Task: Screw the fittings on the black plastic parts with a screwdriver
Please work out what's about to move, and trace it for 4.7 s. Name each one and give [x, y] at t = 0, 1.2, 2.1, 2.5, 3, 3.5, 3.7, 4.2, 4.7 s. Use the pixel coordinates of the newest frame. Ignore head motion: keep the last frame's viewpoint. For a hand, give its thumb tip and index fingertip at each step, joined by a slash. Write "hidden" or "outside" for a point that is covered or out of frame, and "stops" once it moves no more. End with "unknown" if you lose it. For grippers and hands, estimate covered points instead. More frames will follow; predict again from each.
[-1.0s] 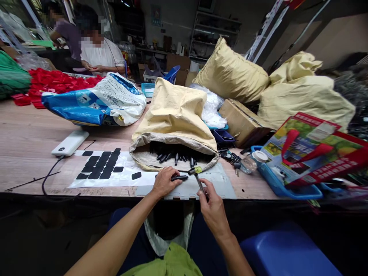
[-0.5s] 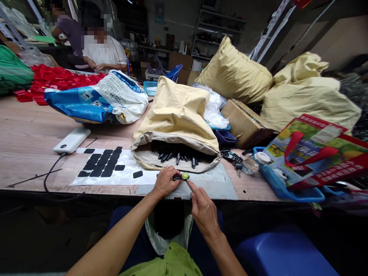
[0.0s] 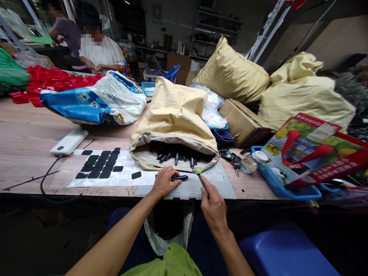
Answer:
small mallet with yellow-green and black head: [202, 182] [226, 184] [226, 183] [227, 182] [226, 182] [227, 175] [190, 183] [190, 184] [221, 182]
black plastic tube part: hidden hidden hidden [175, 156] [175, 179] stops
left hand: [179, 180]/[179, 177] [181, 181]/[179, 177] [176, 218]/[177, 214] [179, 158]/[175, 158] [177, 181]/[176, 177] stops
right hand: [205, 189]/[202, 177] [219, 172]/[221, 165] [219, 172]/[222, 165] [219, 172]/[222, 165] [218, 173]/[221, 165] [224, 176]/[222, 169] [196, 187]/[191, 175] [193, 190]/[187, 177] [221, 186]/[218, 174]

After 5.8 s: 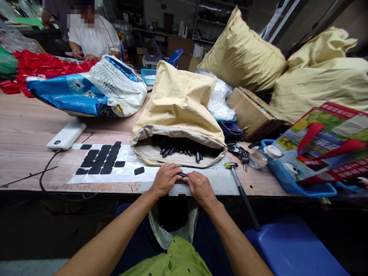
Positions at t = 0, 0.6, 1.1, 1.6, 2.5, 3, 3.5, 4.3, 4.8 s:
small mallet with yellow-green and black head: [241, 190] [241, 190] [241, 190] [241, 190] [241, 190] [241, 190] [241, 190] [240, 186] [223, 190]
black plastic tube part: [182, 175] [183, 176] [181, 176] [179, 174] [185, 227] hidden hidden hidden hidden
black plastic tube part: hidden hidden hidden hidden hidden hidden [161, 154] [184, 173] [185, 174]
left hand: [181, 176]/[184, 174] [180, 175]/[184, 175] [179, 175]/[182, 175] [179, 177]/[180, 172] [183, 227]/[186, 225] [183, 196]/[186, 193] [164, 156]/[162, 156] [185, 177]/[184, 171] [185, 177]/[184, 172]
right hand: [186, 176]/[186, 181] [183, 178]/[184, 179] [182, 176]/[183, 179] [194, 179]/[193, 172] [196, 178]/[194, 174] [196, 178]/[195, 174] [197, 178]/[195, 174] [236, 182]/[241, 182] [221, 190]/[222, 181]

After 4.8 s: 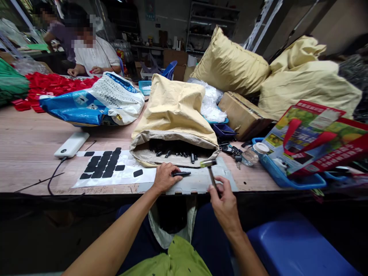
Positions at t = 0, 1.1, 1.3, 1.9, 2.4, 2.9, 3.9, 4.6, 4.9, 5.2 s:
small mallet with yellow-green and black head: [214, 185] [232, 175] [235, 175] [238, 184] stops
black plastic tube part: [181, 174] [181, 174] [182, 174] [175, 169] [178, 170] [176, 172] [179, 172] [184, 177] stops
left hand: [181, 177]/[180, 172] [180, 177]/[180, 173] [180, 177]/[181, 173] [179, 170]/[177, 169] [177, 172]/[180, 171] [174, 175]/[179, 173] [179, 174]/[180, 173] [180, 174]/[177, 183] [178, 175]/[180, 179] [179, 174]/[176, 182]
right hand: [213, 185]/[214, 178] [233, 182]/[232, 169] [235, 180]/[234, 171] [181, 175]/[180, 174] [175, 171]/[179, 170] [176, 173]/[177, 174] [184, 180]/[183, 174] [181, 180]/[181, 176] [180, 182]/[182, 178] [180, 179]/[182, 181]

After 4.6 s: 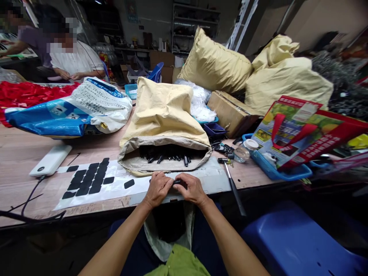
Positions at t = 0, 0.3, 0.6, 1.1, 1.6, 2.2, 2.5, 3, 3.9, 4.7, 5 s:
small mallet with yellow-green and black head: [232, 183] [232, 183] [232, 183] [232, 183] [232, 183] [232, 183] [232, 183] [229, 175] [189, 189] [224, 179] [232, 181]
black plastic tube part: [178, 182] [177, 183] [175, 184] [177, 195] hidden hidden hidden hidden hidden hidden hidden
black plastic tube part: hidden hidden hidden hidden hidden [169, 170] [171, 178] [174, 178] stops
left hand: [173, 180]/[171, 189] [172, 181]/[174, 185] [173, 180]/[170, 188] [176, 192]/[177, 197] [178, 212]/[180, 212] [170, 171]/[169, 169] [173, 180]/[173, 176] [175, 180]/[174, 176] [176, 180]/[173, 176] [174, 175]/[173, 178] [171, 173]/[171, 181]
right hand: [175, 186]/[175, 182] [175, 188]/[176, 184] [174, 185]/[177, 186] [184, 176]/[183, 182] [182, 178]/[183, 183] [183, 178]/[183, 182] [184, 178]/[183, 174] [221, 173]/[224, 169] [187, 193]/[183, 180] [222, 182]/[221, 170] [232, 183]/[230, 172]

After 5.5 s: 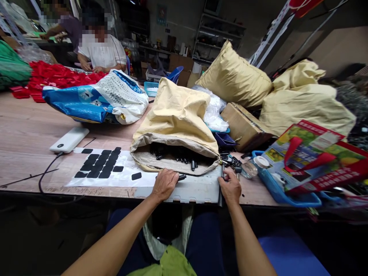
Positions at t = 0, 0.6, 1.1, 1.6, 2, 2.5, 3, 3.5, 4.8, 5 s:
small mallet with yellow-green and black head: [223, 179] [223, 178] [223, 179] [224, 178] [223, 179] [194, 184] [187, 184] [216, 182] [226, 181] [226, 182]
black plastic tube part: hidden hidden hidden [176, 173] [177, 174] [178, 175] [177, 175] [179, 173] [185, 190] [178, 223]
left hand: [178, 173]/[176, 182] [167, 222]/[166, 223] [170, 162]/[168, 161] [176, 173]/[174, 170] [176, 178]/[176, 174] [179, 179]/[178, 174] [178, 178]/[179, 175] [178, 174]/[178, 174] [182, 192]/[182, 193] [176, 223]/[176, 223]
right hand: [222, 177]/[223, 171] [222, 177]/[223, 171] [223, 177]/[223, 171] [222, 178]/[223, 172] [220, 175]/[223, 176] [198, 187]/[196, 176] [192, 190]/[187, 177] [215, 184]/[216, 174] [221, 172]/[220, 170] [221, 172]/[220, 170]

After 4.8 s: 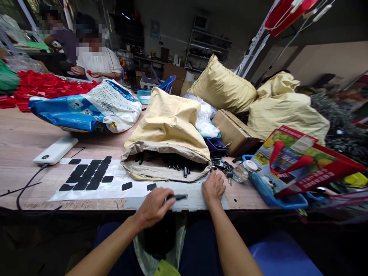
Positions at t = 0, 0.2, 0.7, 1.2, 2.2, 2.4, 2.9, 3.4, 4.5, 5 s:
small mallet with yellow-green and black head: [218, 186] [218, 187] [217, 187] [217, 185] [182, 192] [178, 192] [180, 193] [220, 185] [217, 187] [218, 188]
black plastic tube part: [177, 197] [170, 233] hidden hidden hidden hidden hidden hidden hidden hidden
black plastic tube part: hidden hidden hidden [165, 172] [169, 183] [169, 183] [169, 183] [170, 183] hidden hidden
left hand: [174, 200]/[174, 200] [168, 233]/[168, 233] [162, 166]/[161, 165] [166, 174]/[163, 171] [171, 187]/[171, 182] [171, 187]/[170, 183] [170, 186]/[171, 183] [170, 186]/[170, 183] [163, 242]/[165, 236] [187, 171]/[183, 173]
right hand: [213, 177]/[213, 175] [213, 177]/[213, 175] [213, 177]/[213, 175] [213, 177]/[213, 175] [184, 194]/[181, 181] [181, 197]/[177, 183] [185, 197]/[180, 184] [220, 187]/[220, 178] [212, 178]/[215, 174] [212, 178]/[215, 173]

